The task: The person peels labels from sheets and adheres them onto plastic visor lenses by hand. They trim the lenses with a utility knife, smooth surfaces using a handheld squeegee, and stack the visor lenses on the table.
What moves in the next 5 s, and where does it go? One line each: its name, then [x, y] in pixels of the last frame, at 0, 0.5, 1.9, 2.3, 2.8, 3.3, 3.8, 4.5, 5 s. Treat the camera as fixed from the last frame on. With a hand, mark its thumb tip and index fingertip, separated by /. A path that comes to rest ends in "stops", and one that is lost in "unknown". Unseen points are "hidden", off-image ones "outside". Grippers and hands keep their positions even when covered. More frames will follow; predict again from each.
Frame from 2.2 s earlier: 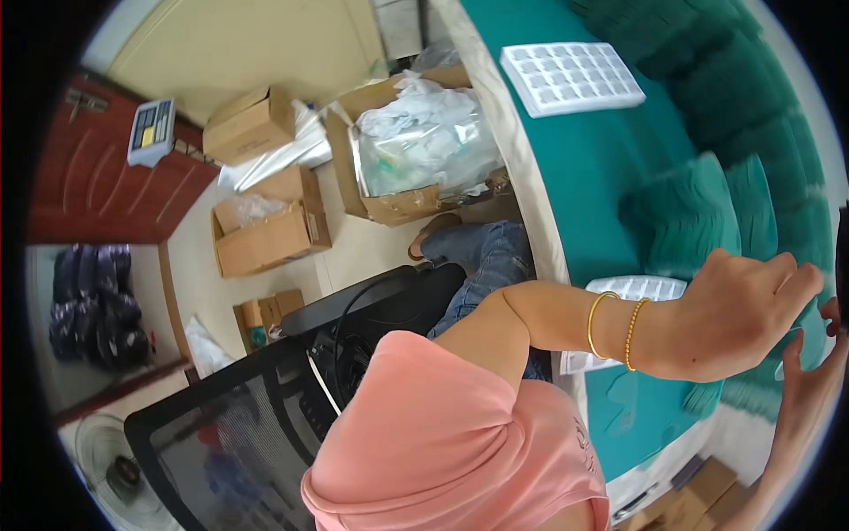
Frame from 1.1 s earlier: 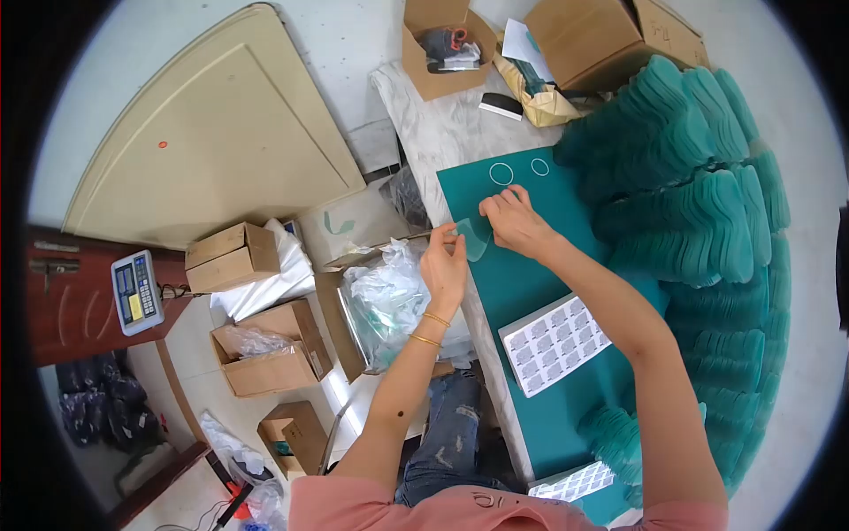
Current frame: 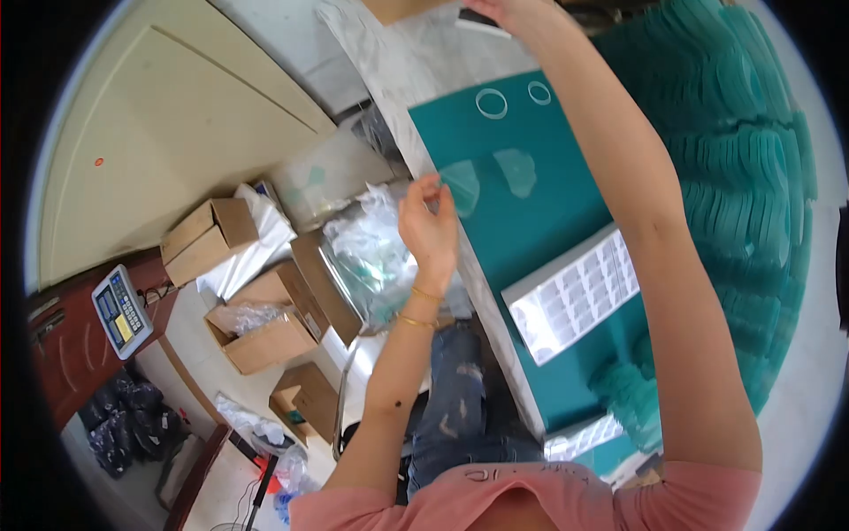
clear green-tinted visor lens: [487, 173] [503, 165] [513, 157] [540, 146] [542, 146] [515, 150] [488, 155] [472, 165] [461, 167]
white and grey squeegee: [484, 23] [568, 182] [545, 174] [542, 172] [538, 169] [544, 164] [502, 158] [488, 161] [485, 157]
left hand: [444, 192]/[436, 181] [449, 189]/[443, 178] [453, 175]/[444, 163] [496, 159]/[483, 142] [494, 161]/[478, 143] [465, 166]/[450, 152] [455, 174]/[441, 162] [448, 184]/[435, 171] [445, 185]/[431, 174]
right hand: outside [570, 204]/[588, 190] [547, 176]/[559, 181] [546, 175]/[557, 181] [541, 172]/[553, 175] [549, 162]/[559, 171] [511, 161]/[522, 163] [496, 161]/[512, 157] [488, 159]/[505, 160]

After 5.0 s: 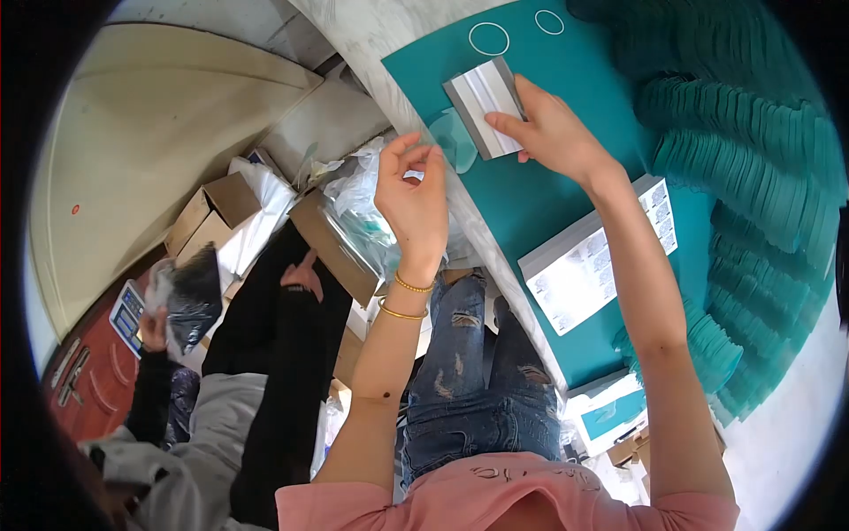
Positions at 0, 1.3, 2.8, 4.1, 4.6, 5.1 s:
clear green-tinted visor lens: [451, 135] [524, 109] [476, 109] stops
white and grey squeegee: [486, 108] [461, 127] [459, 27] hidden hidden hidden
left hand: [437, 150]/[418, 138] [432, 157]/[417, 142] [436, 332]/[437, 318] [439, 523]/[438, 516] [475, 530]/[463, 530] outside
right hand: [489, 113]/[512, 110] [466, 140]/[487, 119] [467, 31]/[463, 25] [568, 495]/[553, 489] outside/[553, 523] [554, 524]/[552, 517]

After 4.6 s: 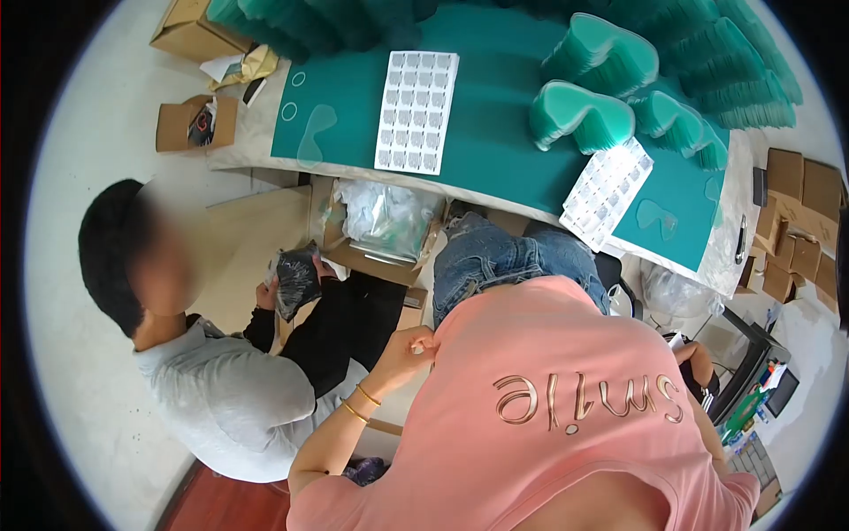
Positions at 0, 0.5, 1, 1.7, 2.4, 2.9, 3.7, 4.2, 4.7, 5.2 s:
clear green-tinted visor lens: [313, 131] [313, 131] [313, 131] [313, 131] [313, 145] [296, 146] [689, 230] [696, 224] stops
left hand: [442, 353]/[429, 355] [441, 368]/[446, 377] [478, 314]/[478, 301] [437, 328]/[427, 333] [460, 229]/[450, 234] [461, 263]/[461, 271] [504, 232]/[488, 239] [593, 264]/[584, 266] [577, 262]/[564, 257] [578, 255]/[577, 247]
right hand: [646, 377]/[645, 366] [653, 370]/[650, 363] [572, 314]/[561, 302] [507, 319]/[520, 312] [312, 132]/[297, 130] [300, 146]/[292, 132] [700, 250]/[709, 245] [670, 280]/[668, 278] [651, 284]/[648, 291] [643, 281]/[643, 286]

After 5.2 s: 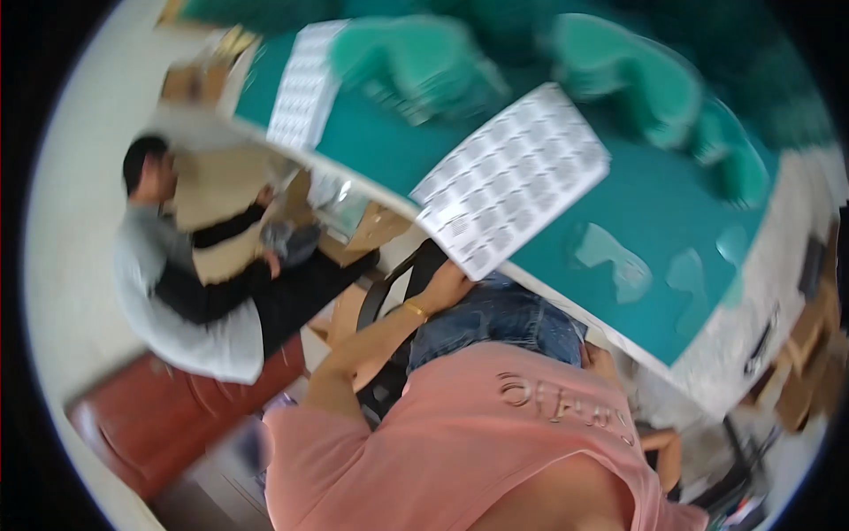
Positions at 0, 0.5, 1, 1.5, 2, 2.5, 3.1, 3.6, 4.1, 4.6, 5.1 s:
clear green-tinted visor lens: [690, 285] [690, 285] [690, 285] [690, 285] [690, 285] [695, 281] [644, 444] [650, 363] [593, 302] [603, 247] [613, 254]
left hand: [475, 277]/[480, 267] [434, 341]/[445, 327] [395, 521]/[415, 527] [310, 504]/[329, 521] [571, 368]/[577, 347] [568, 295]/[590, 287] [606, 411]/[620, 416] [591, 352]/[606, 341] [555, 303]/[567, 293] [497, 285]/[512, 286] [433, 260]/[445, 262]
right hand: [580, 346]/[582, 354] [548, 418]/[568, 390] outside outside [704, 333]/[723, 315] [697, 306]/[714, 299] [641, 463]/[683, 431] [683, 389]/[706, 377] [604, 320]/[616, 306] [617, 265]/[627, 252] [515, 258]/[503, 244]

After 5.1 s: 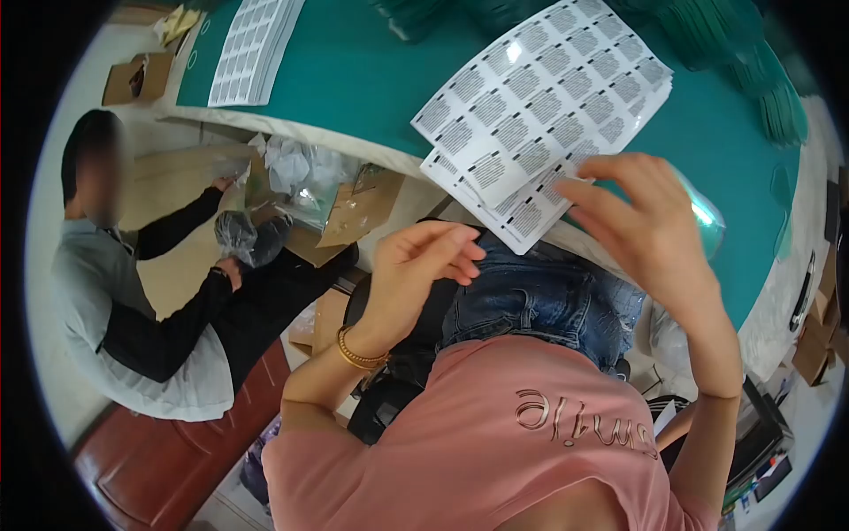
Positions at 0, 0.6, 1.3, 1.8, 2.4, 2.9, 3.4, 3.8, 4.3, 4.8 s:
clear green-tinted visor lens: [784, 208] [784, 208] [784, 208] [784, 208] [784, 208] [784, 208] [784, 208] [784, 208] [785, 207] [781, 233]
white sheet of printed labels: [537, 113] [535, 114] [532, 113] [537, 94] stops
small clear printed label: [492, 174] [492, 174] [513, 154] [596, 220] [703, 282] [701, 221] stops
left hand: [453, 231]/[471, 234] [475, 209]/[491, 217] [479, 213]/[489, 220] [589, 218]/[606, 188] [668, 278]/[688, 236] [677, 231]/[691, 216] [681, 236]/[703, 219] [684, 246]/[713, 228] [693, 235]/[714, 223] [720, 225]/[726, 210]
right hand: [598, 211]/[585, 185] [541, 212]/[535, 195] [535, 153]/[530, 151] [612, 264]/[630, 235] [718, 289]/[717, 287] [717, 223]/[709, 231] [719, 227]/[712, 235] [756, 235]/[751, 242] [787, 220]/[796, 206] [793, 257]/[807, 233]

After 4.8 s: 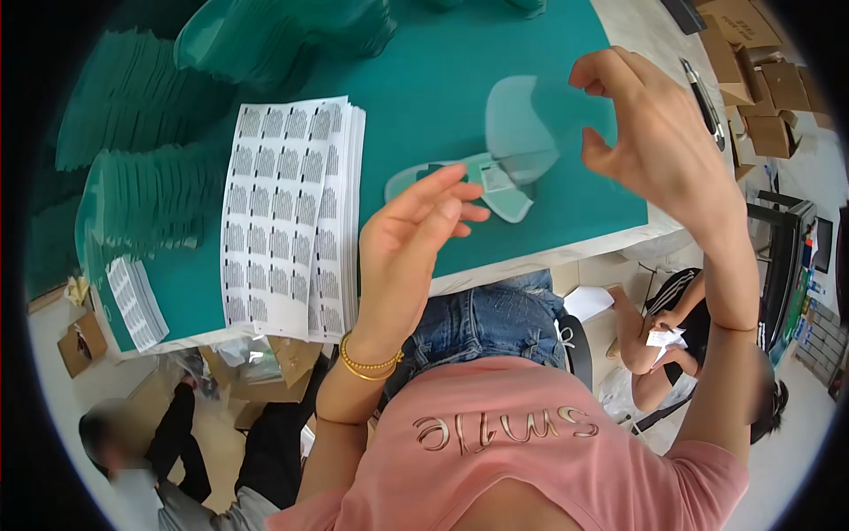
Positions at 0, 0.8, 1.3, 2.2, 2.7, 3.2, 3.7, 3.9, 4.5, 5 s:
clear green-tinted visor lens: [557, 117] [494, 150] [432, 181] [457, 182] stops
white sheet of printed labels: [281, 212] [281, 212] [289, 217] [311, 193] [303, 197] [329, 219] [306, 203] stops
small clear printed label: [257, 311] [257, 311] [257, 311] [257, 311] [255, 314] [249, 307] [291, 313] [309, 304] [329, 281] [497, 185]
left hand: [450, 205]/[465, 169] [396, 240]/[397, 202] [279, 343]/[281, 326] [259, 332]/[262, 321] [270, 339]/[276, 331] [278, 349]/[287, 348] [274, 343]/[251, 296] [293, 333]/[275, 279] [284, 314]/[284, 275] [335, 268]/[340, 235]
right hand: [608, 119]/[599, 75] [554, 149]/[522, 109] [466, 169]/[450, 154] [292, 297]/[273, 285] [271, 337]/[262, 330] [246, 286]/[249, 293] [289, 323]/[271, 318] [302, 317]/[273, 311] [328, 317]/[308, 265] [510, 196]/[515, 186]

